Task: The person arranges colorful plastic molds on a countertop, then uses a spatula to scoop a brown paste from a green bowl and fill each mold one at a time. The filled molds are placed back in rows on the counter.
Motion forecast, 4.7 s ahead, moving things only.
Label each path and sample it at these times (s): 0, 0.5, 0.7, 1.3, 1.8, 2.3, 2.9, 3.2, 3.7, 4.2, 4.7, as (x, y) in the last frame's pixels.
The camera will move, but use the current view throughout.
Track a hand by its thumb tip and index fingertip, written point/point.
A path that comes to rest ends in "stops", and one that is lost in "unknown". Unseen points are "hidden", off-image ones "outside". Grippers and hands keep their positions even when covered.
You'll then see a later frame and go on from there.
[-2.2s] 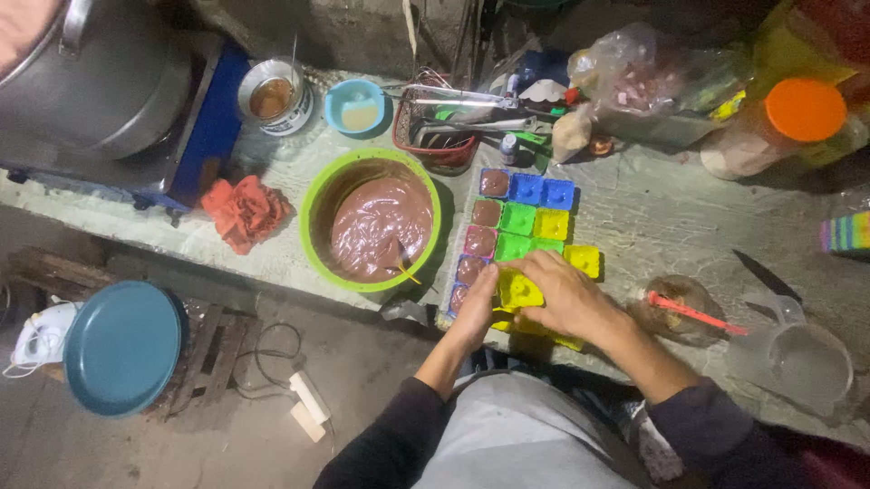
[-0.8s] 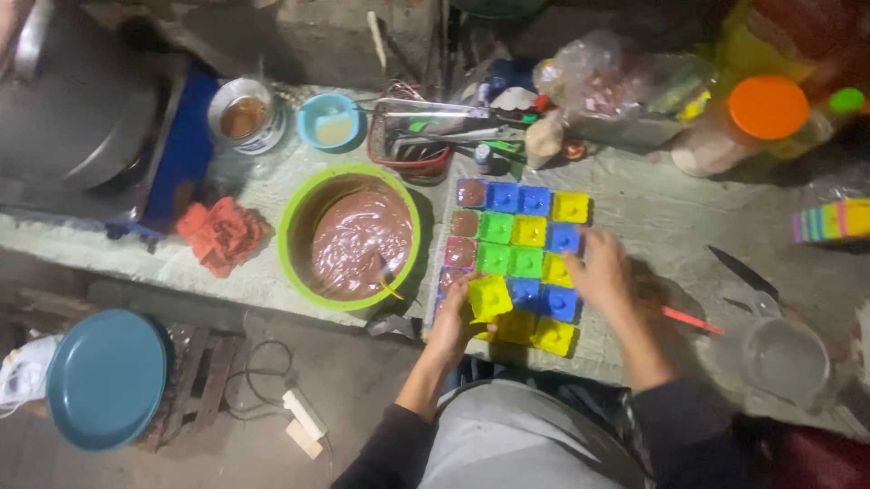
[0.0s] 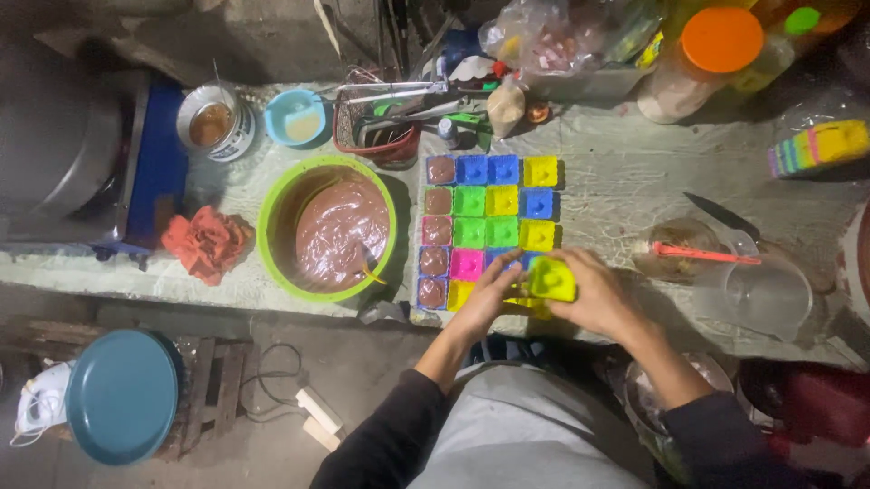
stack of multicolored molds: (820, 148) (820, 148) (820, 148) (820, 148) (790, 157) (775, 159) (792, 160) stops
yellow plastic mold: (552, 280) (581, 293) (586, 263) (580, 233) (574, 239) stops
yellow plastic mold: hidden hidden hidden hidden hidden (817, 120) (551, 270) (557, 256) (574, 201) (567, 170) (604, 308)
left hand: (516, 266)/(523, 255) (465, 256)/(474, 248) (464, 259)/(474, 253) (465, 257)/(475, 250) (476, 249)/(486, 244) (503, 239)/(511, 233) (540, 260)/(548, 255) (534, 266)/(526, 246) (488, 261)/(487, 249) (485, 271)/(483, 260) (496, 274)/(490, 260)
right hand: (548, 305)/(547, 256) (574, 319)/(584, 270) (577, 289)/(590, 241) (568, 253)/(578, 206) (782, 158)/(831, 134) (777, 130)/(824, 106) (545, 291)/(556, 231) (552, 283)/(550, 242) (576, 219)/(570, 181) (568, 195)/(566, 154) (592, 191)/(606, 166)

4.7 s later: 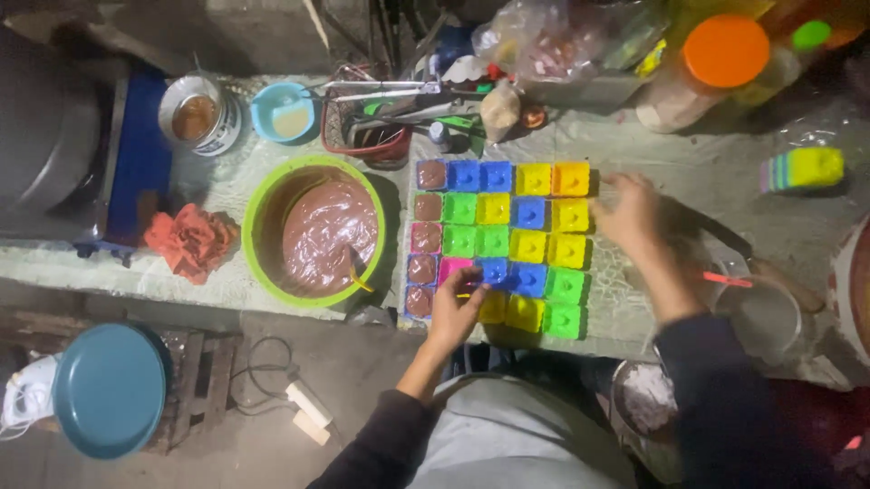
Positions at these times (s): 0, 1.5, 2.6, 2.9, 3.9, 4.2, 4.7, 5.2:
orange pastry brush: (725, 280) (725, 280) (686, 273) (702, 276) (529, 361) (522, 358) (513, 356) (576, 313)
left hand: (486, 286)/(481, 271) (482, 327)/(480, 309) (517, 340)/(518, 332) (507, 329)/(507, 317) (523, 346)/(507, 292) (524, 343)/(499, 283) (522, 343)/(497, 278) (528, 341)/(519, 282)
right hand: (591, 202)/(606, 176) (718, 303)/(773, 302) (685, 260)/(679, 268) (695, 260)/(697, 274) (557, 313)/(555, 307) (555, 305)/(553, 300) (542, 325)/(534, 320) (592, 287)/(581, 284)

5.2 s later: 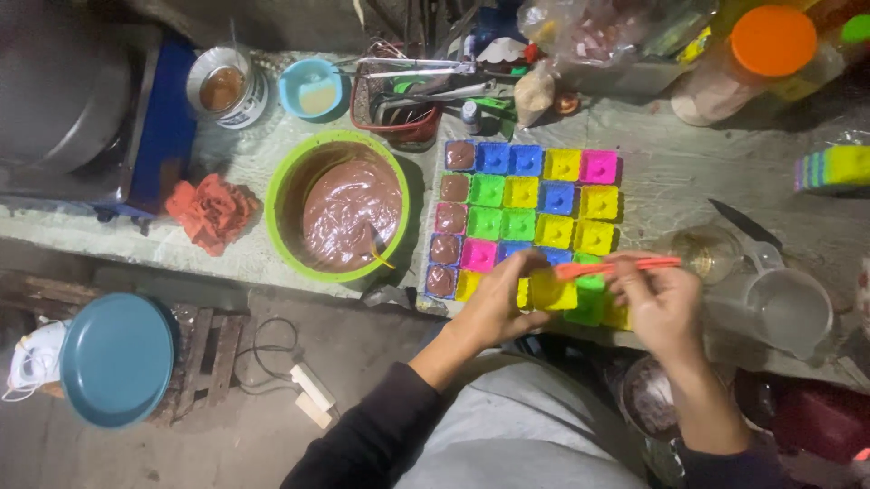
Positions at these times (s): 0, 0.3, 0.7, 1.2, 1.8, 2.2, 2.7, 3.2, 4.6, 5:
orange pastry brush: (614, 268) (769, 270) (735, 252) (721, 239) (727, 236) (735, 235) (712, 231) (757, 205) (664, 231) (664, 231)
small glass oil bowl: (704, 255) (704, 255) (704, 255) (704, 255) (704, 255) (704, 255) (689, 239) (733, 210) (670, 241) (670, 241)
left hand: (548, 318)/(541, 257) (528, 305)/(549, 269) (529, 301)/(537, 283) (546, 315)/(551, 279) (530, 254)/(533, 240) (533, 249)/(536, 241) (531, 250)/(529, 241) (538, 254)/(532, 254) (558, 236)/(550, 222) (590, 227)/(583, 214)
right hand: (615, 265)/(603, 263) (787, 267)/(768, 274) (735, 247)/(742, 264) (721, 230)/(723, 242) (722, 226)/(726, 234) (732, 224)/(737, 234) (705, 229)/(708, 231) (754, 205)/(759, 190) (795, 95)/(820, 73) outside

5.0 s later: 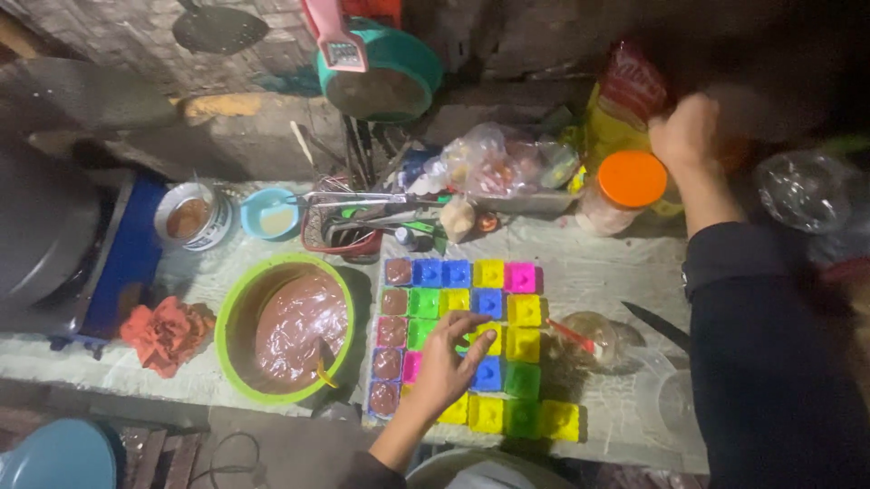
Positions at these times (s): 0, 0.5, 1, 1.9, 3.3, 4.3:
yellow and red oil pouch: (625, 106) (679, 89) (697, 364) (658, 400) (667, 378) (691, 397)
left hand: (489, 334)/(487, 321) (507, 317)/(493, 286) (674, 437)/(678, 407) (654, 452)/(681, 451) (648, 411)/(683, 424) (639, 356)/(662, 361)
right hand: (664, 117)/(681, 113) (793, 130)/(788, 112) (757, 259)/(752, 266) (678, 303)/(685, 307) (663, 446)/(683, 423) outside/(737, 486)

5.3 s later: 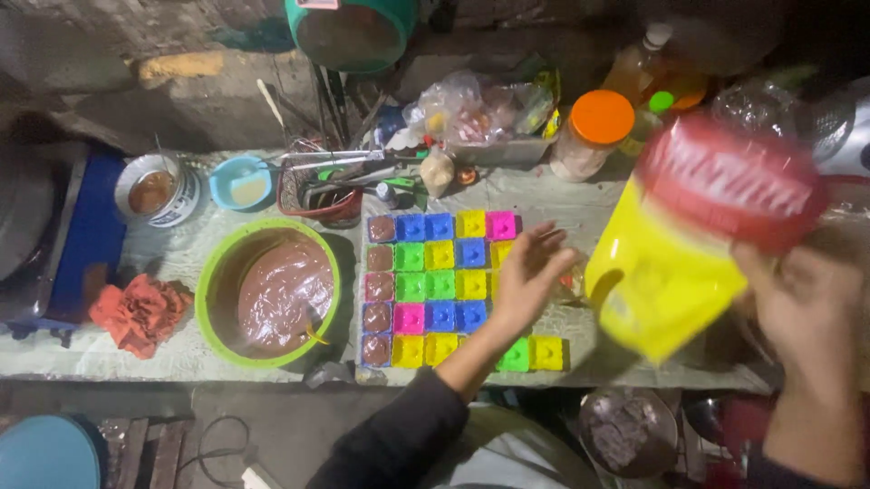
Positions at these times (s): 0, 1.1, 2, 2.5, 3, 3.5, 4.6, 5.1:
orange pastry brush: (565, 281) (565, 281) (577, 274) (573, 287) (579, 283) (491, 323) (588, 286) (564, 273)
yellow and red oil pouch: (700, 234) (578, 78) stops
blue plastic mold: (472, 316) (472, 316) (463, 320) (448, 309) (456, 311) (463, 316) stops
left hand: (570, 255)/(557, 228) (447, 307)/(444, 293) (451, 335)/(456, 325) (428, 303)/(445, 302) (462, 331)/(435, 287) (466, 344)/(443, 291) (463, 310)/(460, 282) (445, 277)/(449, 266)
right hand: (736, 256)/(738, 270) (583, 177)/(584, 166) (568, 274)/(571, 270) (569, 288)/(569, 280) (590, 278)/(581, 278) (482, 321)/(482, 318) (587, 283)/(588, 281) (557, 267)/(558, 274)

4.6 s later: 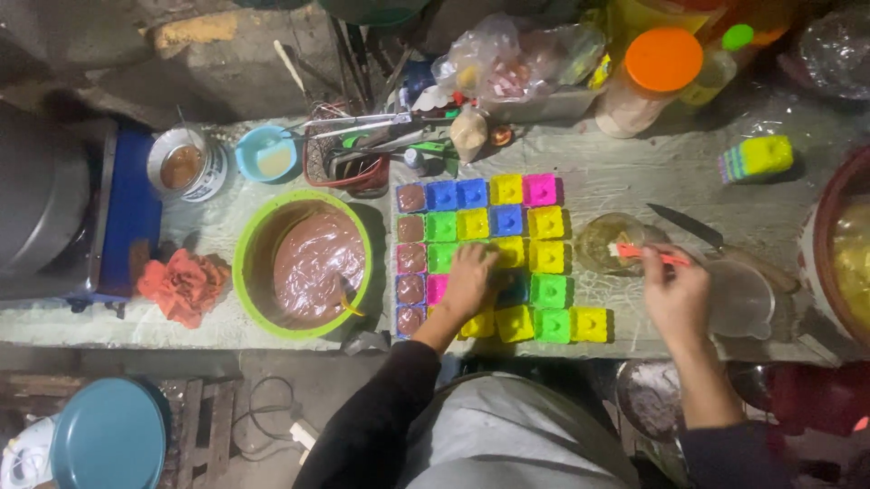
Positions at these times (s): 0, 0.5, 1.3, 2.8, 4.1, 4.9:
orange pastry brush: (650, 254) (619, 239) (621, 263) (621, 256) (674, 238) (568, 266)
blue plastic mold: (506, 221) (506, 221) (506, 221) (506, 221) (509, 216) (521, 253)
left hand: (507, 282)/(504, 252) (486, 246)/(489, 235) (495, 247)/(492, 243) (498, 257)/(499, 236) (490, 218)/(489, 219) (513, 274)/(499, 251)
right hand: (649, 251)/(649, 249) (611, 234)/(611, 240) (625, 259)/(621, 250) (622, 258)/(618, 249) (678, 237)/(672, 238) (564, 262)/(563, 253)

